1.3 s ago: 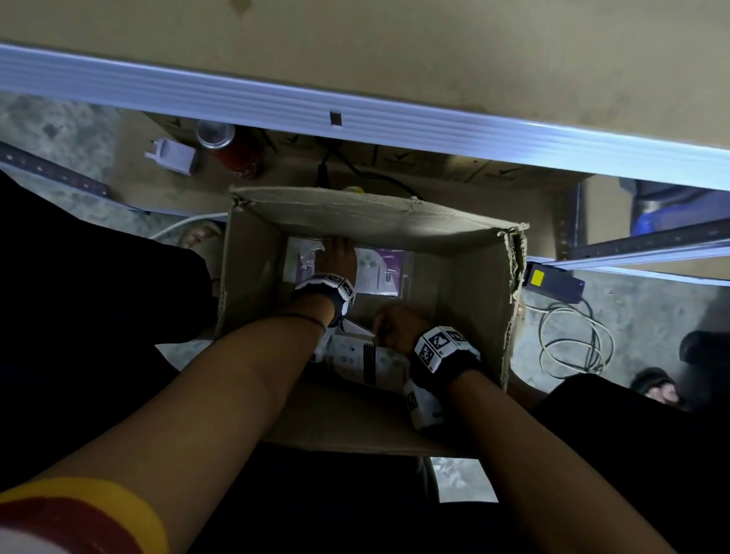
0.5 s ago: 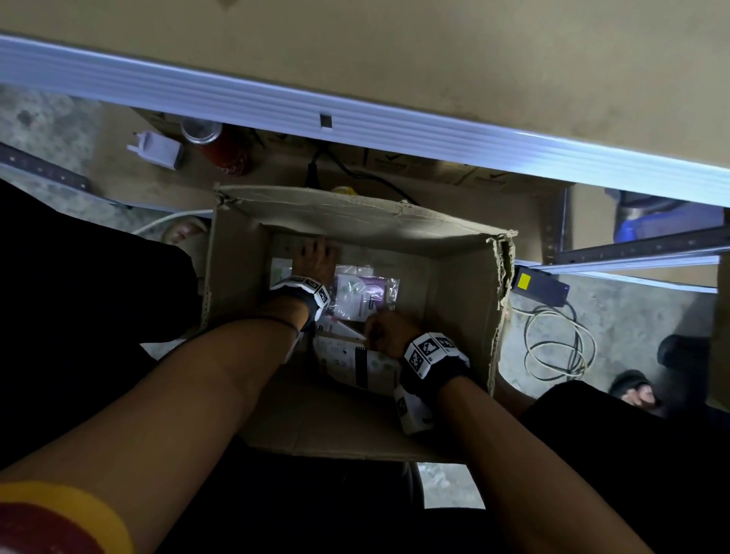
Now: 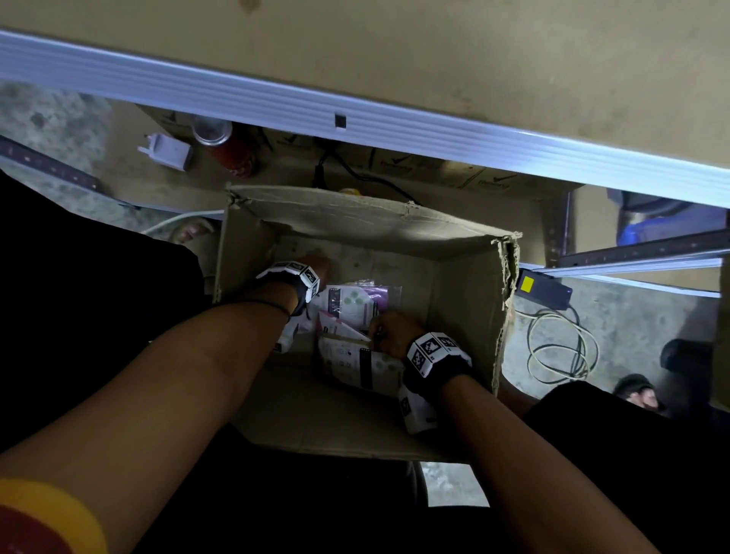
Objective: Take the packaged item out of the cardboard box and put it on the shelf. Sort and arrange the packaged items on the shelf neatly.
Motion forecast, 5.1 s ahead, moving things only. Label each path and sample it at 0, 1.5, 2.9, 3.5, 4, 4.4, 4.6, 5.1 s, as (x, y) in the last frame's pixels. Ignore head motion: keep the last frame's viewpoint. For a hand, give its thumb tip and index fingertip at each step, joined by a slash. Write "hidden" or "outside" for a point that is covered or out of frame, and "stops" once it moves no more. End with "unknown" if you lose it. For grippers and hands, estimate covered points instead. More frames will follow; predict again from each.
bunch of pink, purple and white packets: (351, 331) (388, 152) outside outside outside outside stops
beige stocking packet with pink label: hidden (419, 329) outside outside outside hidden hidden outside
left hand: (315, 286)/(320, 269) (311, 47)/(323, 90) unknown
right hand: (372, 346)/(372, 341) (472, 285)/(482, 239) outside outside outside unknown

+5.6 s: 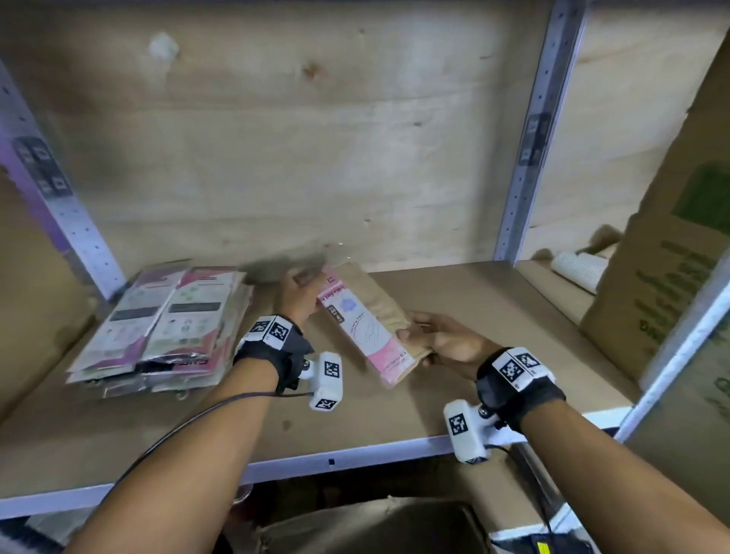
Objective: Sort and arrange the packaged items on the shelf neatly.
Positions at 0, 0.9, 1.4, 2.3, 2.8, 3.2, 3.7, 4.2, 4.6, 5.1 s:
beige stocking packet with pink label: (370, 322) (343, 326) (386, 307) (393, 298) (401, 312) (453, 305) (486, 300) (477, 297) stops
left hand: (330, 271)/(322, 275) (274, 282)/(275, 310) (324, 269)/(332, 289) (382, 318)/(378, 317) (396, 331)/(387, 331) (448, 324)/(441, 321) (480, 318)/(474, 316) (396, 293)/(395, 296) (234, 289)/(238, 293) (145, 302)/(149, 309)
right hand: (398, 335)/(390, 326) (391, 317)/(388, 311) (437, 302)/(431, 294) (414, 320)/(427, 313) (424, 331)/(430, 327) (478, 321)/(482, 324) (511, 316)/(513, 311) (466, 307)/(461, 305) (313, 320)/(315, 328) (188, 328)/(220, 339)

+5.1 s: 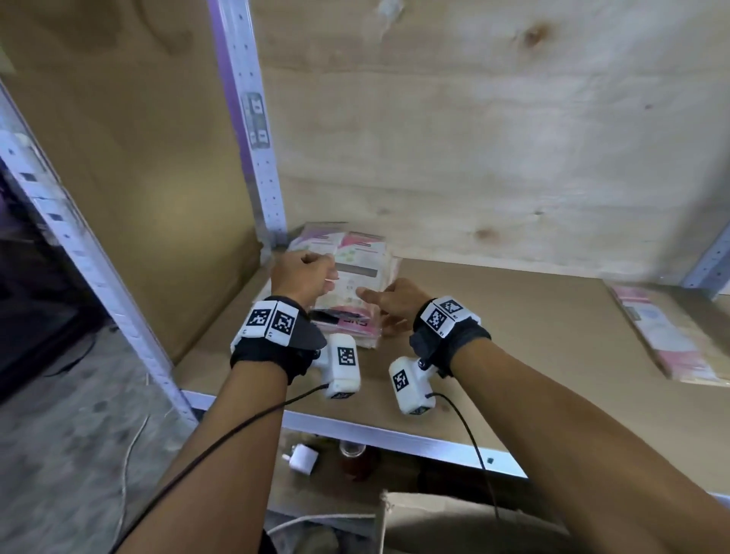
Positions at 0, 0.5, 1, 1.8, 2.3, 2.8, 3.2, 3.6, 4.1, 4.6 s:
black stocking packet with pink label: (358, 278) (379, 284) (518, 280) (537, 325) (545, 324) (562, 304) (578, 331) (551, 360) (546, 349) (570, 356)
left hand: (329, 257)/(331, 264) (349, 273)/(354, 265) (485, 292)/(483, 282) (487, 270)/(483, 276) (480, 302)/(473, 308) (507, 315)/(479, 293) (549, 337)/(528, 332) (496, 281)/(494, 291) (462, 279)/(454, 312) (482, 287)/(478, 315)
right hand: (354, 289)/(373, 306) (395, 311)/(406, 310) (556, 277)/(546, 276) (564, 334)/(549, 336) (602, 320)/(597, 322) (589, 317)/(583, 305) (603, 328)/(589, 316) (574, 335)/(558, 328) (589, 354)/(585, 356) (612, 359)/(611, 353)

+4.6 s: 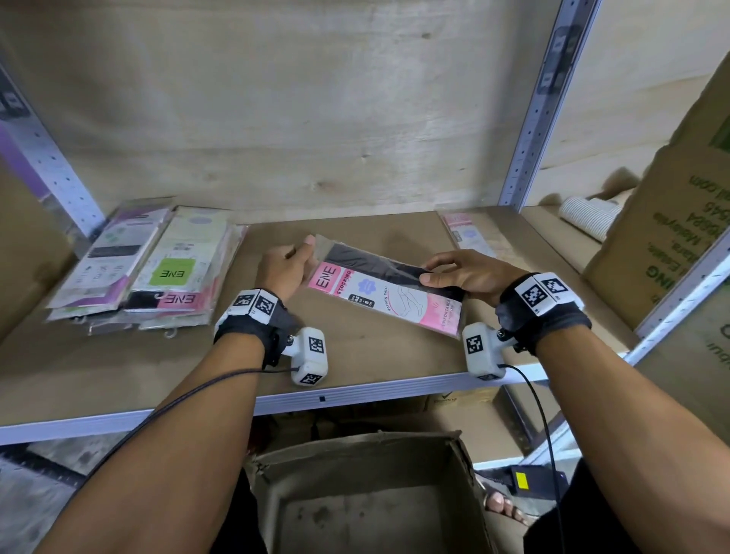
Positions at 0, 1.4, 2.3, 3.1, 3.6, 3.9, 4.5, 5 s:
black stocking packet with pink label: (386, 286) (387, 258) (404, 254) (414, 247) (406, 241) stops
light green ENE packet: (182, 252) (182, 252) (182, 252) (182, 252) (182, 252) (182, 252) (188, 251) (228, 246)
left hand: (310, 238)/(311, 266) (373, 282)/(366, 270) (399, 272)/(390, 268) (400, 260)/(388, 254) (266, 235)/(259, 234) (162, 237)/(161, 245) (126, 265)/(124, 274) (194, 279)/(200, 231)
right hand: (421, 280)/(421, 275) (407, 274)/(414, 267) (427, 265)/(431, 258) (440, 258)/(444, 251) (348, 266)/(346, 261) (259, 270)/(256, 268) (193, 282)/(210, 282) (249, 250)/(258, 235)

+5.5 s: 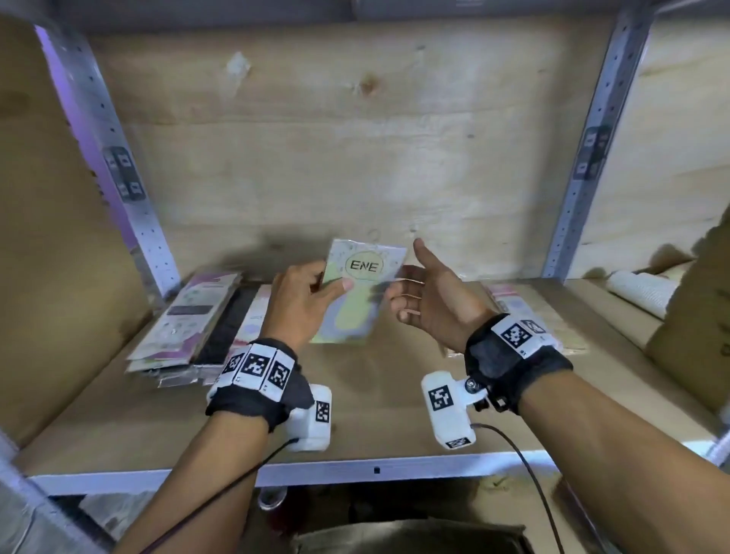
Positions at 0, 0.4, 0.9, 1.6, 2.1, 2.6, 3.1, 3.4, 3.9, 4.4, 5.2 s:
light green ENE packet: (358, 290) (408, 327) (425, 365) (416, 358) (409, 343) (404, 334) (381, 354) (381, 345) (392, 318) stops
left hand: (351, 278)/(346, 277) (388, 294)/(387, 285) (375, 283)/(379, 301) (362, 290)/(360, 299) (380, 305)/(374, 309) (385, 353)/(389, 350) (369, 359)/(348, 356) (376, 351)/(358, 351) (384, 324)/(372, 326) (383, 322)/(374, 324) (215, 296)/(220, 298)
right hand: (412, 240)/(389, 277) (421, 325)/(416, 329) (435, 352)/(430, 342) (443, 360)/(433, 356) (443, 349)/(431, 341) (430, 354)/(418, 345) (407, 373)/(419, 372) (400, 357)/(409, 346) (404, 332)/(410, 322) (405, 331)/(411, 323) (239, 328)/(262, 338)

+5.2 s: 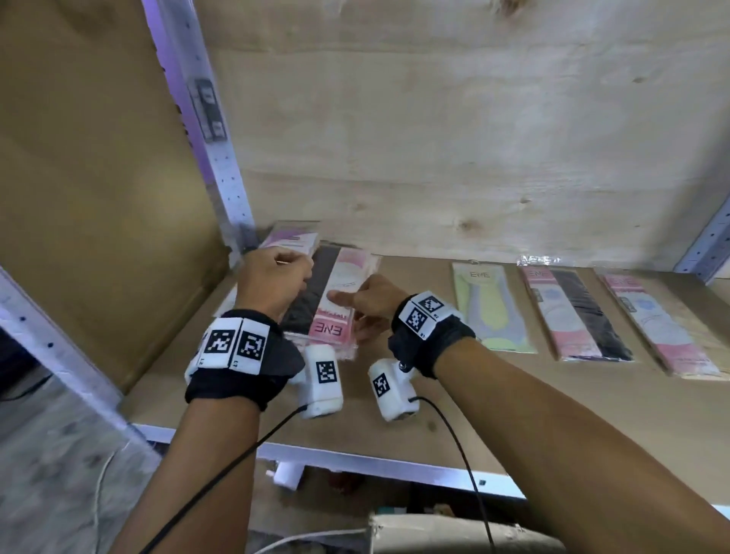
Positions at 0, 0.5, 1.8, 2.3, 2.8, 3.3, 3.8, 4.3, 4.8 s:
black stocking packet with pink label: (330, 292) (342, 298) (488, 292) (534, 306) (517, 349) (526, 359) (544, 352) (580, 298) (592, 288)
left hand: (308, 261)/(313, 264) (291, 288)/(296, 292) (424, 277)/(427, 281) (484, 301)/(474, 295) (457, 273)/(451, 282) (465, 268)/(455, 302) (492, 272)/(476, 299) (466, 260)/(493, 293) (576, 328)/(571, 311)
right hand: (328, 298)/(347, 310) (352, 318)/(372, 319) (577, 296)/(552, 290) (559, 316)/(543, 301) (575, 370)/(553, 353) (599, 382)/(569, 352) (633, 367)/(603, 348) (650, 327)/(634, 318) (620, 317)/(620, 312)

